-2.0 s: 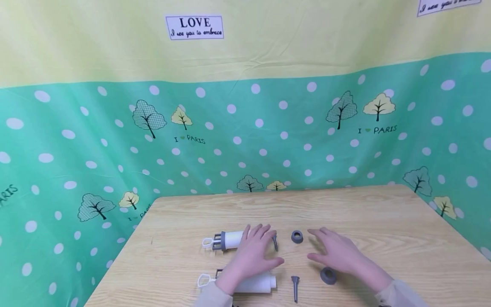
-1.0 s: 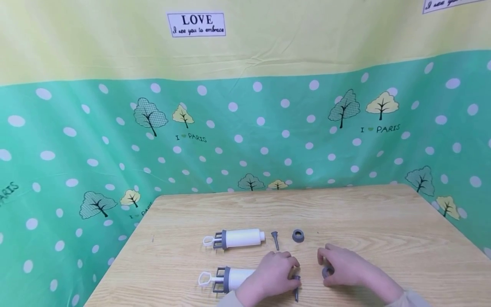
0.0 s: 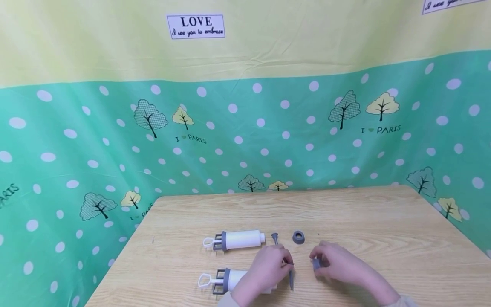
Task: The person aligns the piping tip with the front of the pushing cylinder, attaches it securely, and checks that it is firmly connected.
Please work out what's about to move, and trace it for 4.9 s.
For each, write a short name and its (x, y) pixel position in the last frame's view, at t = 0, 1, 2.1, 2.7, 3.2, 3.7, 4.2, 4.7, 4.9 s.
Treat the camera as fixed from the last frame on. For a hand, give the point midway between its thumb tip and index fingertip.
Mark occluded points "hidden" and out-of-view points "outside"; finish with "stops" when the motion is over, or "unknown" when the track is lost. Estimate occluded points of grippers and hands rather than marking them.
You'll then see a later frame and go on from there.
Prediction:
long gray piping tip: (292, 276) (284, 244) (291, 241) (296, 243) (295, 243) (295, 244) (295, 247) (297, 255) (297, 258)
gray screw ring: (317, 265) (300, 247) (295, 243) (296, 243) (296, 243) (295, 245) (293, 247) (293, 257) (292, 259)
left hand: (292, 269) (279, 238) (285, 240) (290, 246) (291, 247) (292, 250) (288, 249) (272, 276) (267, 285)
right hand: (311, 269) (296, 249) (292, 247) (290, 247) (289, 247) (289, 249) (290, 251) (289, 259) (288, 261)

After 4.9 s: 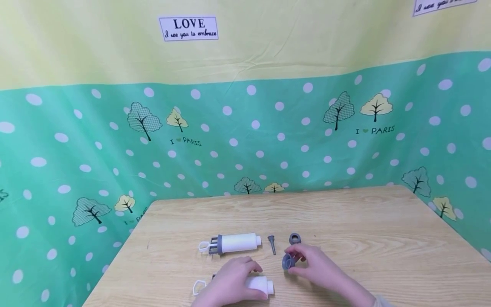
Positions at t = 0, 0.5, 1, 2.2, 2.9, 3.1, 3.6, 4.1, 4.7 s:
white piping cylinder with plunger: (242, 287) (242, 287) (244, 274) (254, 257) stops
left hand: (263, 288) (259, 293) (261, 275) (273, 262) stops

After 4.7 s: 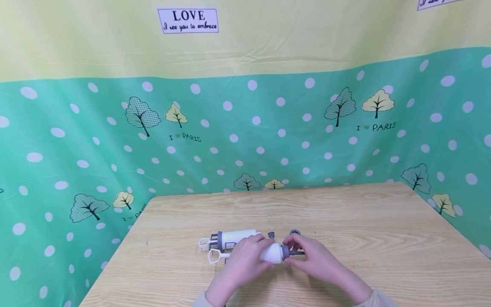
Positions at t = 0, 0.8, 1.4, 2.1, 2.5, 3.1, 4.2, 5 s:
white piping cylinder with plunger: (254, 254) (254, 254) (255, 255) (254, 254) (255, 255) (255, 255) (257, 258) (258, 271)
gray screw ring: (285, 252) (286, 253) (287, 253) (285, 253) (286, 253) (286, 254) (288, 258) (288, 269)
left hand: (272, 257) (272, 258) (273, 259) (272, 258) (273, 258) (274, 259) (276, 262) (276, 275)
right hand: (281, 256) (282, 260) (282, 253) (281, 259) (281, 257) (282, 259) (286, 261) (285, 270)

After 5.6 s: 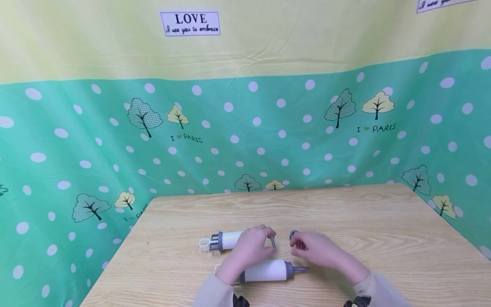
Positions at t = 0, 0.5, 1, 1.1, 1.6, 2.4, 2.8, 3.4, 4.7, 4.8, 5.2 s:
long gray piping tip: (272, 241) (272, 239) (273, 239) (273, 240) (276, 244) (271, 228) (273, 228) (273, 229) (278, 228) stops
gray screw ring: (294, 235) (296, 236) (295, 237) (294, 237) (291, 238) (287, 229) (282, 229) (281, 229) stops
left hand: (273, 245) (273, 239) (272, 239) (272, 240) (272, 241) (264, 227) (265, 228) (267, 230) (275, 231) (274, 231) (263, 233)
right hand: (289, 252) (289, 238) (289, 241) (288, 241) (287, 241) (284, 231) (281, 232) (279, 233) stops

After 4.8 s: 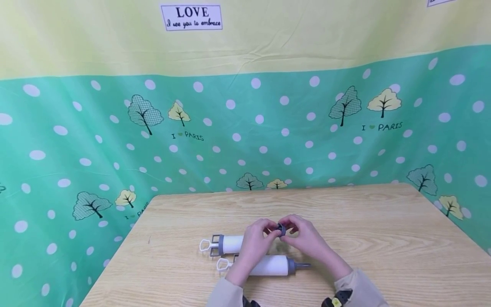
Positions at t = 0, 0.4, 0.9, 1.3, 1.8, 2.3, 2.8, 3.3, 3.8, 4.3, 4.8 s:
white piping cylinder with plunger: (236, 245) (236, 245) (237, 244) (241, 243) (249, 235) (252, 230) stops
long gray piping tip: (281, 229) (285, 229) (284, 230) (285, 231) (287, 233) (290, 230) stops
left hand: (277, 231) (265, 234) (255, 245) (259, 240) (267, 233) (272, 230) stops

